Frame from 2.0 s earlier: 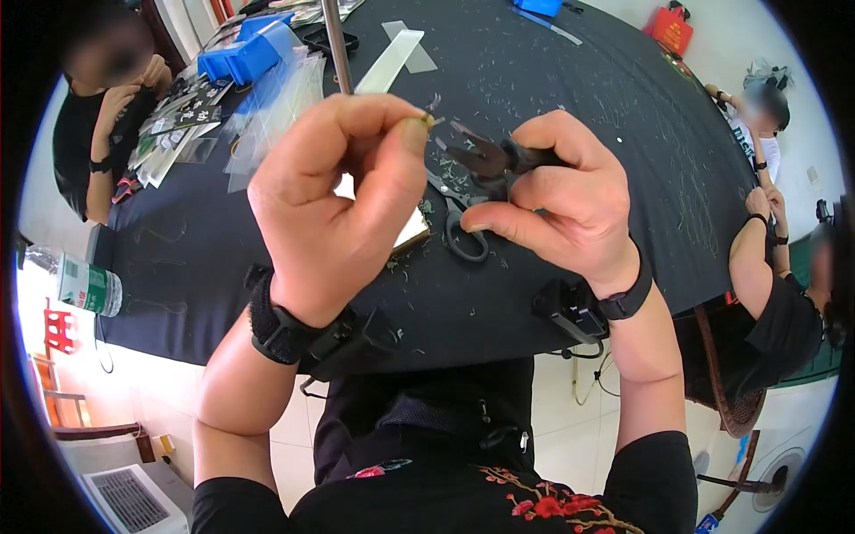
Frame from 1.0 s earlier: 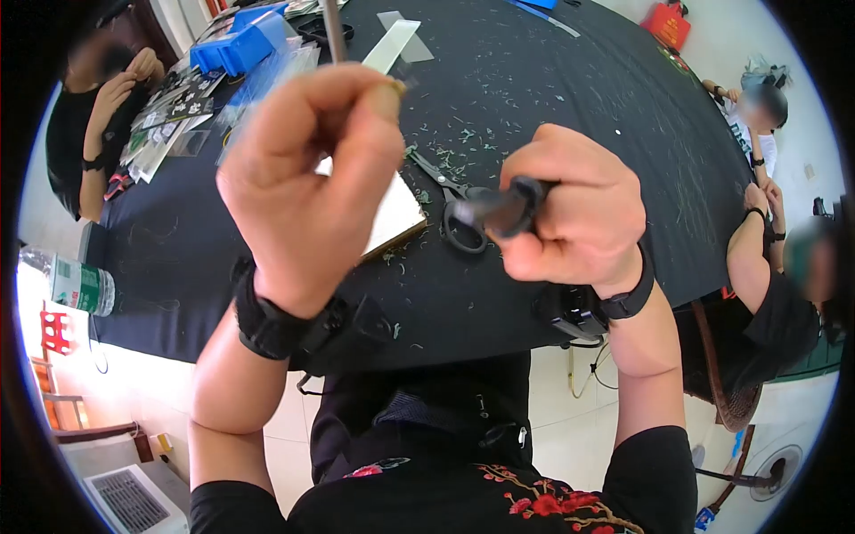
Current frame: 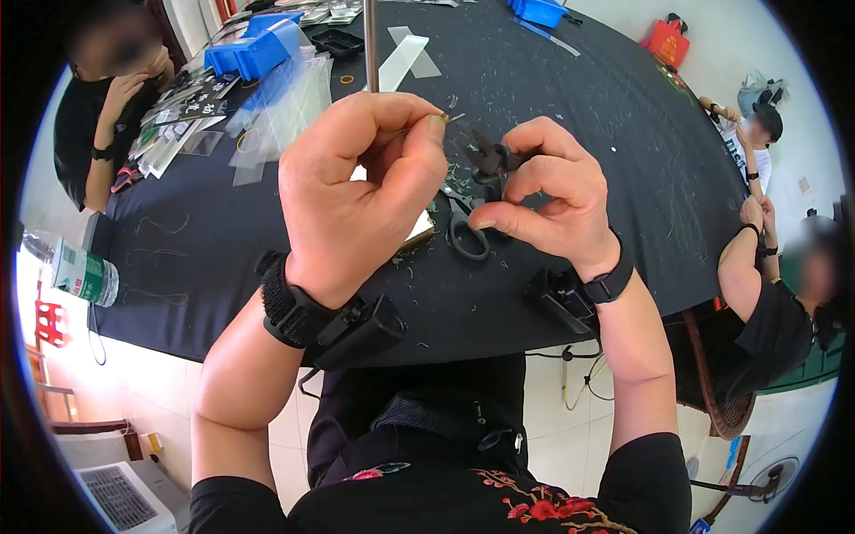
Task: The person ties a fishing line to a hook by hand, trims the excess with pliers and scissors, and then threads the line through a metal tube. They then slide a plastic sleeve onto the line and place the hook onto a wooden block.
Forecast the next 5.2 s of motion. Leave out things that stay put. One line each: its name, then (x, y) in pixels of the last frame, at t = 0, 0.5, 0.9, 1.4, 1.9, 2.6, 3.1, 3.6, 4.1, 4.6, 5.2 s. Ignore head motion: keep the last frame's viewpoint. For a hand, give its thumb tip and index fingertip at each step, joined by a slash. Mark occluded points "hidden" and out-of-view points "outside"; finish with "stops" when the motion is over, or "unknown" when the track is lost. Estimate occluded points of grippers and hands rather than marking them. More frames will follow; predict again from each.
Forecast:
pliers with blue and black handles: (508, 162) (510, 157) (508, 164) (516, 158) (506, 162) (508, 139) stops
black scissors: (462, 211) (462, 211) (462, 211) (462, 211) (462, 211) (462, 211) (449, 212) (469, 214) (529, 140) (496, 154) (579, 150)
fishing hook with tied line: (446, 116) (459, 127) (454, 129) (442, 109) (464, 129) (398, 74) (404, 85) (433, 102) (415, 92) (444, 119) (478, 157)
left hand: (427, 126)/(423, 121) (437, 140)/(433, 134) (429, 143)/(432, 133) (404, 123)/(407, 107) (426, 144)/(430, 127) (374, 102)/(377, 80) (384, 103)/(374, 101) (406, 115)/(399, 110) (404, 106)/(408, 98) (428, 128)/(426, 122) (462, 166)/(458, 165)
right hand: (479, 224)/(521, 202) (485, 209)/(533, 204) (490, 203)/(537, 209) (484, 233)/(525, 210) (484, 210)/(529, 207) (501, 161)/(538, 166) (461, 222)/(483, 198) (487, 214)/(480, 187) (507, 196)/(520, 116) (487, 191)/(497, 118) (511, 179)/(544, 112)

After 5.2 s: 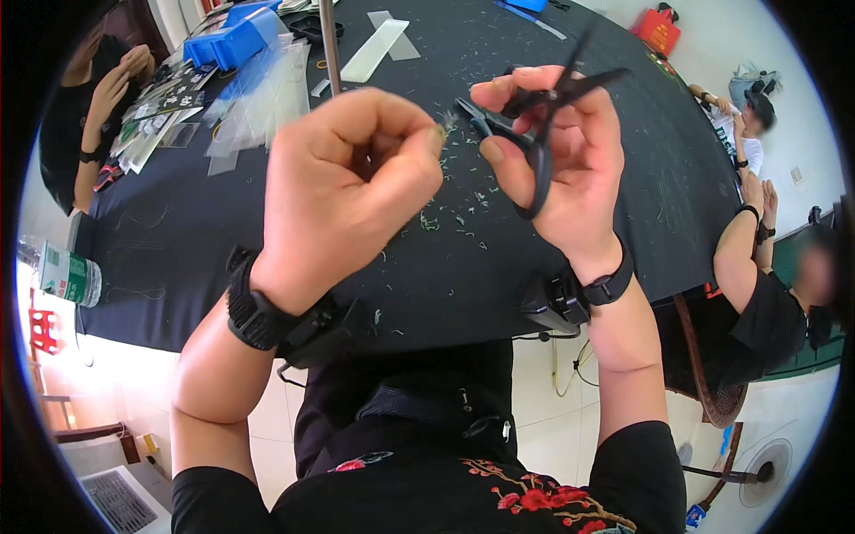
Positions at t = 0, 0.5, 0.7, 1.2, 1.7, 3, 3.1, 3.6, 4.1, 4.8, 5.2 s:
black scissors: (549, 109) (561, 104) (573, 99) (509, 180) (487, 121) (472, 129) (472, 130) (480, 137) (474, 135) (479, 129) (480, 129)
fishing hook with tied line: (442, 128) (481, 165) (484, 159) (458, 169) (408, 98) (425, 114) (423, 113) (415, 108) (407, 104) (434, 122) (435, 122)
left hand: (424, 137)/(421, 137) (467, 175)/(464, 184) (468, 164)/(469, 175) (451, 181)/(451, 186) (390, 112)/(386, 112) (397, 131)/(398, 119) (398, 129)/(399, 119) (398, 122)/(394, 119) (392, 123)/(387, 122) (403, 145)/(404, 133) (411, 142)/(405, 135)
right hand: (482, 152)/(514, 77) (488, 178)/(512, 101) (490, 172)/(512, 96) (474, 182)/(481, 142) (466, 172)/(494, 100) (476, 157)/(464, 119) (482, 158)/(465, 119) (500, 173)/(472, 130) (466, 180)/(467, 131) (449, 196)/(456, 109) (454, 177)/(457, 116)

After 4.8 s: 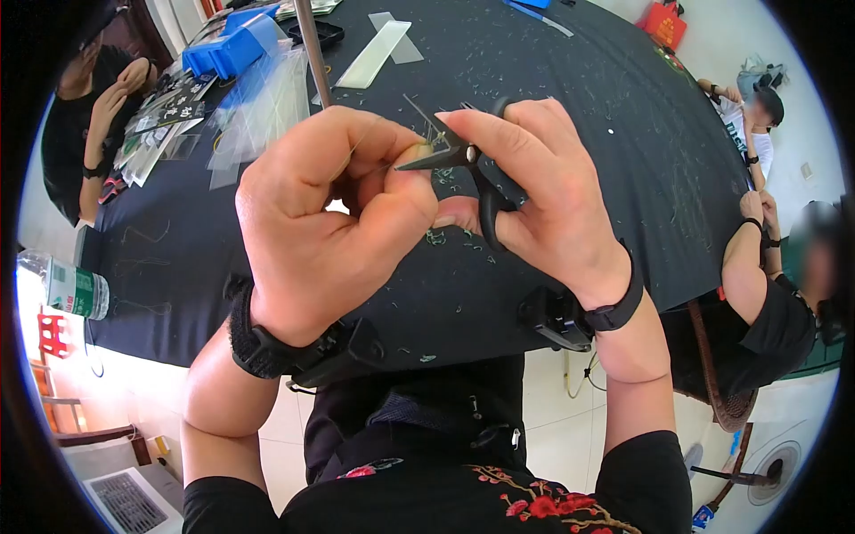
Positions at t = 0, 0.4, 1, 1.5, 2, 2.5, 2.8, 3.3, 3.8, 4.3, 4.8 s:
black scissors: (477, 159) (477, 158) (476, 166) (514, 134) (576, 145) (604, 131) (600, 145) (567, 156) (470, 175) stops
fishing hook with tied line: (432, 140) (433, 139) (426, 137) (407, 134) (466, 184) (479, 169) (474, 173) (440, 159) (407, 129) (430, 157) (428, 148)
left hand: (399, 166)/(399, 153) (407, 163)/(400, 156) (403, 156)/(399, 146) (397, 150)/(391, 152) (451, 186)/(454, 199) (459, 175)/(464, 182) (463, 182)/(464, 191) (425, 173)/(427, 180) (392, 147)/(386, 150) (387, 176)/(395, 167) (403, 166)/(402, 157)
right hand: (453, 215)/(457, 122) (457, 195)/(458, 129) (466, 193)/(467, 147) (465, 180)/(486, 115) (483, 191)/(491, 114) (501, 181)/(513, 99) (490, 186)/(505, 109) (467, 205)/(486, 117) (446, 224)/(449, 133) (447, 210)/(449, 135) (448, 208)/(452, 145)

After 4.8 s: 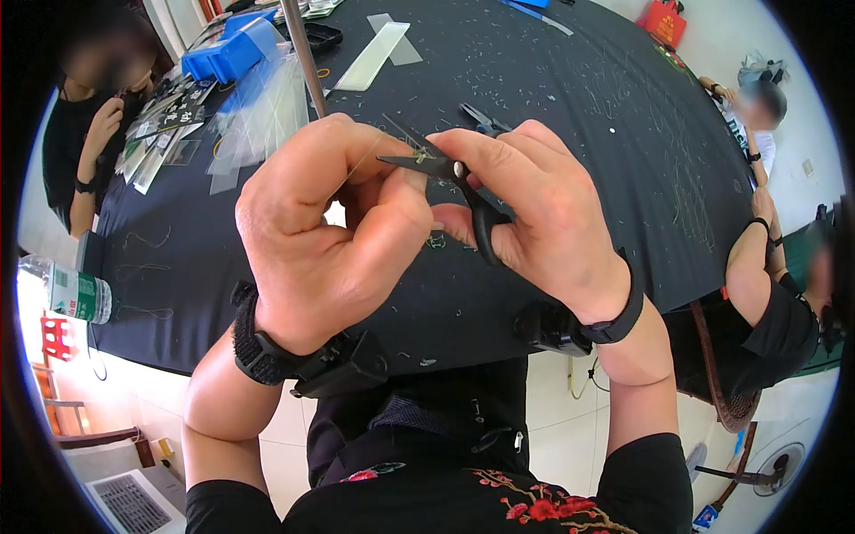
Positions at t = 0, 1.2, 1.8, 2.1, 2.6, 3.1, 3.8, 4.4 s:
black scissors: (464, 175) (489, 152) (480, 169) (467, 176) (465, 178) (482, 155) (476, 189) (431, 239)
fishing hook with tied line: (422, 155) (400, 135) (405, 140) (425, 155) (428, 167) (423, 153) (407, 151) (315, 127)
left hand: (398, 173)/(396, 165) (389, 154)/(389, 154) (380, 166)/(382, 162) (389, 181)/(392, 174) (395, 184)/(398, 171) (397, 177)/(397, 167) (385, 169)/(379, 172) (318, 147)/(302, 156)
right hand: (445, 213)/(448, 150) (447, 217)/(477, 144) (443, 225)/(456, 129) (442, 226)/(448, 145) (441, 221)/(445, 154) (442, 223)/(476, 159) (467, 233)/(499, 182) (332, 116)/(319, 106)

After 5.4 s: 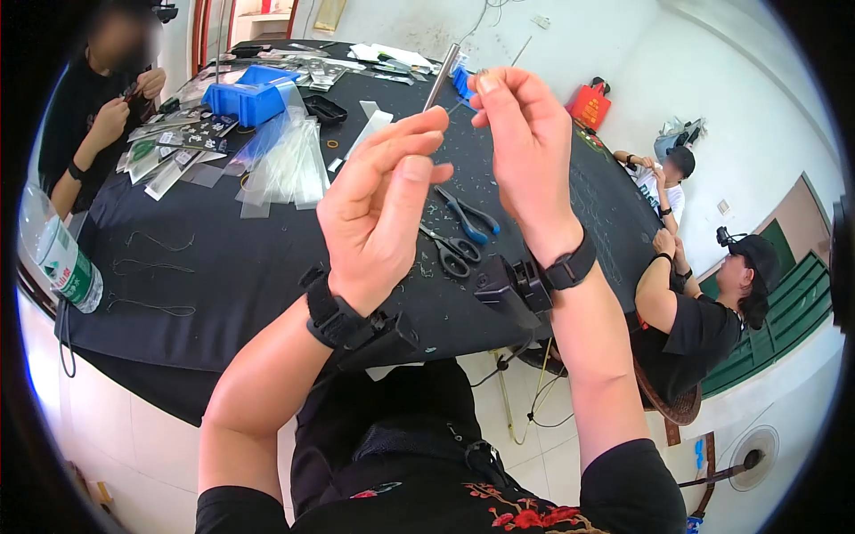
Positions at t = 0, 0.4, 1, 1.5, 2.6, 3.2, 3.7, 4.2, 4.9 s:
fishing hook with tied line: (478, 76) (515, 53) (475, 39) (460, 49) (424, 170) (411, 196) (441, 59) (441, 53) (411, 158)
left hand: (419, 160)/(435, 128) (356, 146)/(420, 132) (415, 174)/(424, 204) (431, 186)/(434, 217) (392, 139)/(380, 103) (424, 169)/(420, 164) (424, 172)/(419, 171) (423, 172)/(418, 171) (417, 167)/(412, 140)
right hand: (486, 79)/(476, 85) (527, 51)/(512, 52) (485, 41)/(475, 40) (469, 53)/(466, 60) (430, 176)/(425, 174) (419, 204)/(414, 201) (475, 83)/(468, 71) (467, 64)/(450, 59) (417, 173)/(412, 168)

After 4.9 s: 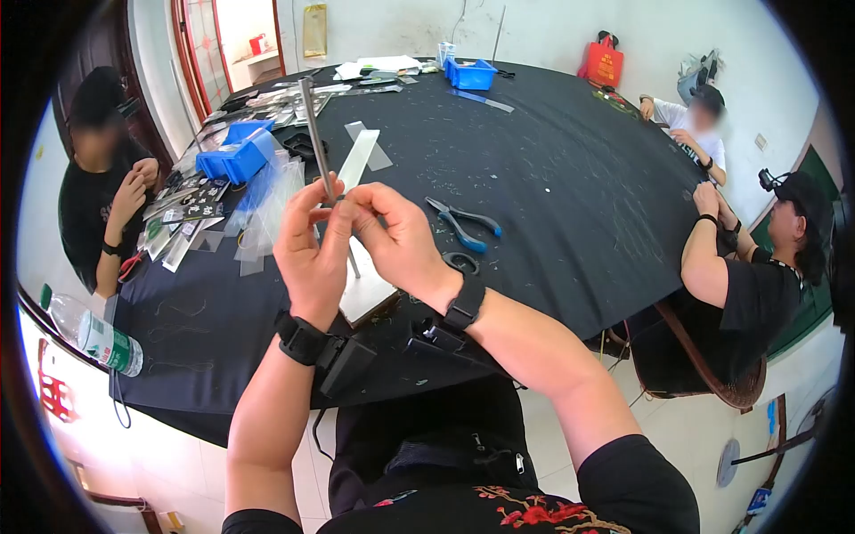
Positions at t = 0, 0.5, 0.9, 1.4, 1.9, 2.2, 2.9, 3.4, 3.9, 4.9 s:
fishing hook with tied line: (339, 199) (350, 212) (341, 77) (367, 64) (351, 71) (339, 69) (321, 72) (323, 72) (325, 77) hidden
clear plastic sleeve: hidden hidden hidden (345, 169) (404, 155) (404, 157) (399, 167) (402, 158) (419, 137) (432, 141)
left hand: (347, 207)/(335, 180) (350, 210)/(346, 200) (353, 213)/(348, 206) (350, 217)/(346, 207) (354, 216)/(349, 207) stops
right hand: (351, 213)/(346, 208) (354, 229)/(350, 223) (367, 157)/(375, 154) (343, 168)/(352, 166) (410, 84)/(419, 85) (398, 151)/(412, 125) (392, 154)/(396, 148) (407, 140)/(407, 140) (438, 120)/(428, 120) (428, 138)/(452, 104)

